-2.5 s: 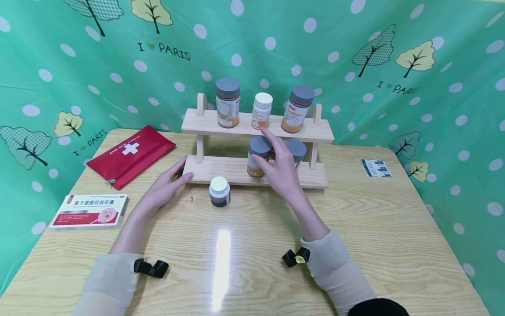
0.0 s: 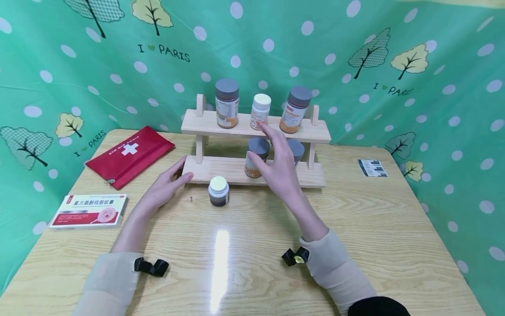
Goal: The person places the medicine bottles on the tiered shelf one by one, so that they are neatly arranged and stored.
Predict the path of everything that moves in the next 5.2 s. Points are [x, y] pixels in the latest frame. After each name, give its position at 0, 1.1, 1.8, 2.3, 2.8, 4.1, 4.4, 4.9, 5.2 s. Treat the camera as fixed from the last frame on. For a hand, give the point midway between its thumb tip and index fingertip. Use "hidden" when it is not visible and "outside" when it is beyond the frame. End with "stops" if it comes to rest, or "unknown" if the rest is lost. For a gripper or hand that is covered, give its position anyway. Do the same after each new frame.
small white-capped dark bottle: [219, 191] [219, 191] [218, 191] [218, 191] [216, 188] [223, 151] [224, 154] [224, 158] [225, 159]
right hand: [251, 138] [211, 173] [210, 183] [210, 184] [208, 179] [216, 141] [217, 144] [217, 149] [217, 150]

